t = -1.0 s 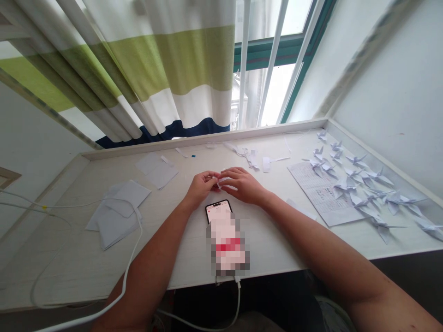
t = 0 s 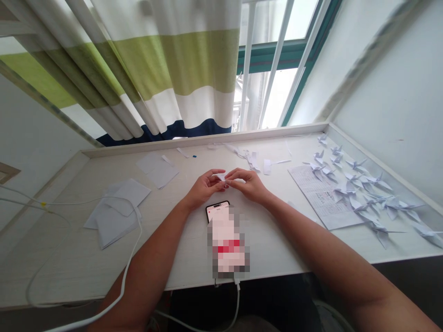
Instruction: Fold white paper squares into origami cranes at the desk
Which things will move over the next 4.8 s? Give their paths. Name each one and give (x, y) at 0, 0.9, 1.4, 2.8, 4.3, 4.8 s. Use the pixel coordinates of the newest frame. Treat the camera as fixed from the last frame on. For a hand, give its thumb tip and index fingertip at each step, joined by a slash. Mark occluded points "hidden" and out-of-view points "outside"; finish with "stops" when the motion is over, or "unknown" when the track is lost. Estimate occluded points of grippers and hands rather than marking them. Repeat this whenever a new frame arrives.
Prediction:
left hand: (227, 183)/(226, 172) (227, 182)/(227, 173) (229, 181)/(226, 175) (223, 182)/(224, 177) (219, 177)/(217, 171) (218, 179)/(221, 177)

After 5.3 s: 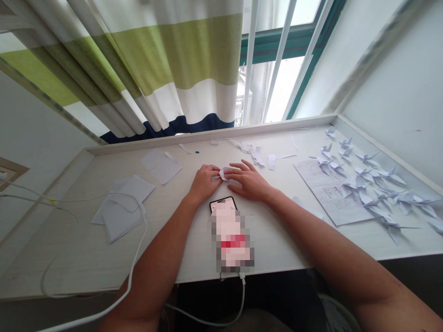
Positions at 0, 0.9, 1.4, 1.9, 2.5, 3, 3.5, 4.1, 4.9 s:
left hand: (221, 177)/(224, 177) (221, 172)/(222, 169) (224, 178)/(225, 178) (225, 180)/(228, 179) (223, 181)/(229, 183) (229, 184)/(231, 183) (225, 181)/(227, 182) (224, 179)/(226, 182) (219, 177)/(218, 179)
right hand: (229, 185)/(222, 179) (229, 182)/(226, 182) (233, 177)/(233, 181) (233, 179)/(231, 181) (238, 176)/(229, 172) (240, 174)/(230, 172) (237, 175)/(225, 175) (234, 172)/(228, 173) (233, 175)/(230, 176)

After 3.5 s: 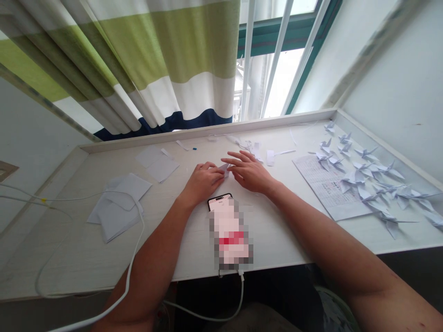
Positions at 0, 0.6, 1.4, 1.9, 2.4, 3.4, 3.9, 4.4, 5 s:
left hand: (223, 178)/(225, 179) (222, 176)/(224, 179) (217, 174)/(216, 176) (214, 173)/(214, 174) (216, 170)/(217, 171) (223, 177)/(225, 179) (221, 175)/(223, 175) (218, 175)/(218, 176) (213, 174)/(215, 177)

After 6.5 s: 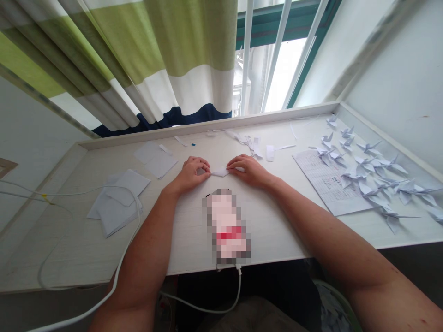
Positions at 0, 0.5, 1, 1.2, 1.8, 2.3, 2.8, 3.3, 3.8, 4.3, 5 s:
small folded white paper: (219, 172) (219, 172) (220, 173) (218, 172) (219, 172) (219, 172) (218, 173) (225, 167) (226, 163) (226, 168) (224, 176)
left hand: (210, 174)/(209, 176) (210, 173)/(209, 174) (210, 174)/(210, 166) (210, 174)/(210, 166) (219, 167)/(219, 163) (214, 170)/(217, 162) (207, 163)/(209, 167) (219, 169)/(215, 169) (221, 163)/(219, 165) (222, 162)/(220, 166) (227, 163)/(223, 170)
right hand: (228, 170)/(226, 171) (228, 169)/(226, 170) (228, 170)/(221, 169) (227, 170)/(219, 172) (228, 170)/(219, 171) (228, 170)/(220, 171) (228, 170)/(220, 171) (230, 168)/(225, 162) (228, 156)/(228, 162) (227, 164)/(229, 169) (225, 173)/(232, 177)

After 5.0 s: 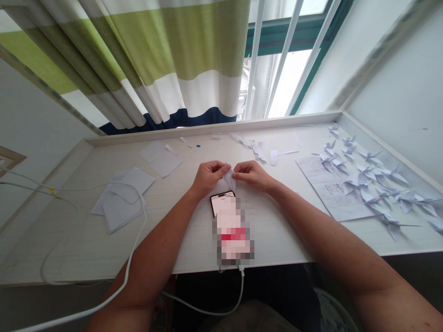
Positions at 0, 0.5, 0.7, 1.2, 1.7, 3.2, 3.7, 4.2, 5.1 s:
small folded white paper: (229, 178) (230, 178) (229, 171) (231, 167) (230, 167) (226, 172) stops
left hand: (233, 165)/(229, 172) (231, 164)/(231, 168) (225, 157)/(227, 161) (228, 161)/(225, 168) (228, 166)/(224, 172) (226, 176)/(227, 179) (227, 175)/(229, 177) stops
right hand: (231, 175)/(237, 179) (231, 176)/(236, 180) (230, 168)/(231, 175) (233, 159)/(234, 167) (233, 162)/(235, 170) (233, 178)/(222, 176) (238, 182)/(229, 167) (229, 174)/(227, 176) (229, 171)/(228, 175)

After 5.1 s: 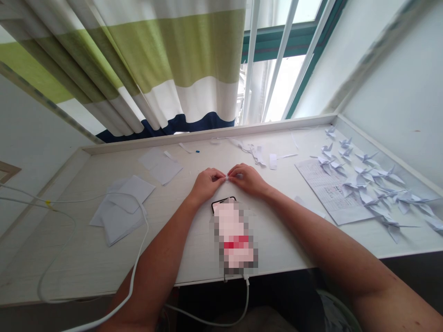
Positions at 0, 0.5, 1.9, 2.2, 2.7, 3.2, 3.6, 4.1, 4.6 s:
right hand: (229, 177)/(228, 181) (230, 174)/(228, 174) (229, 175)/(228, 174) (229, 175)/(228, 174) (235, 177)/(226, 175) (236, 184)/(227, 181) (236, 180)/(229, 180) (233, 182)/(229, 184) (231, 182)/(229, 184)

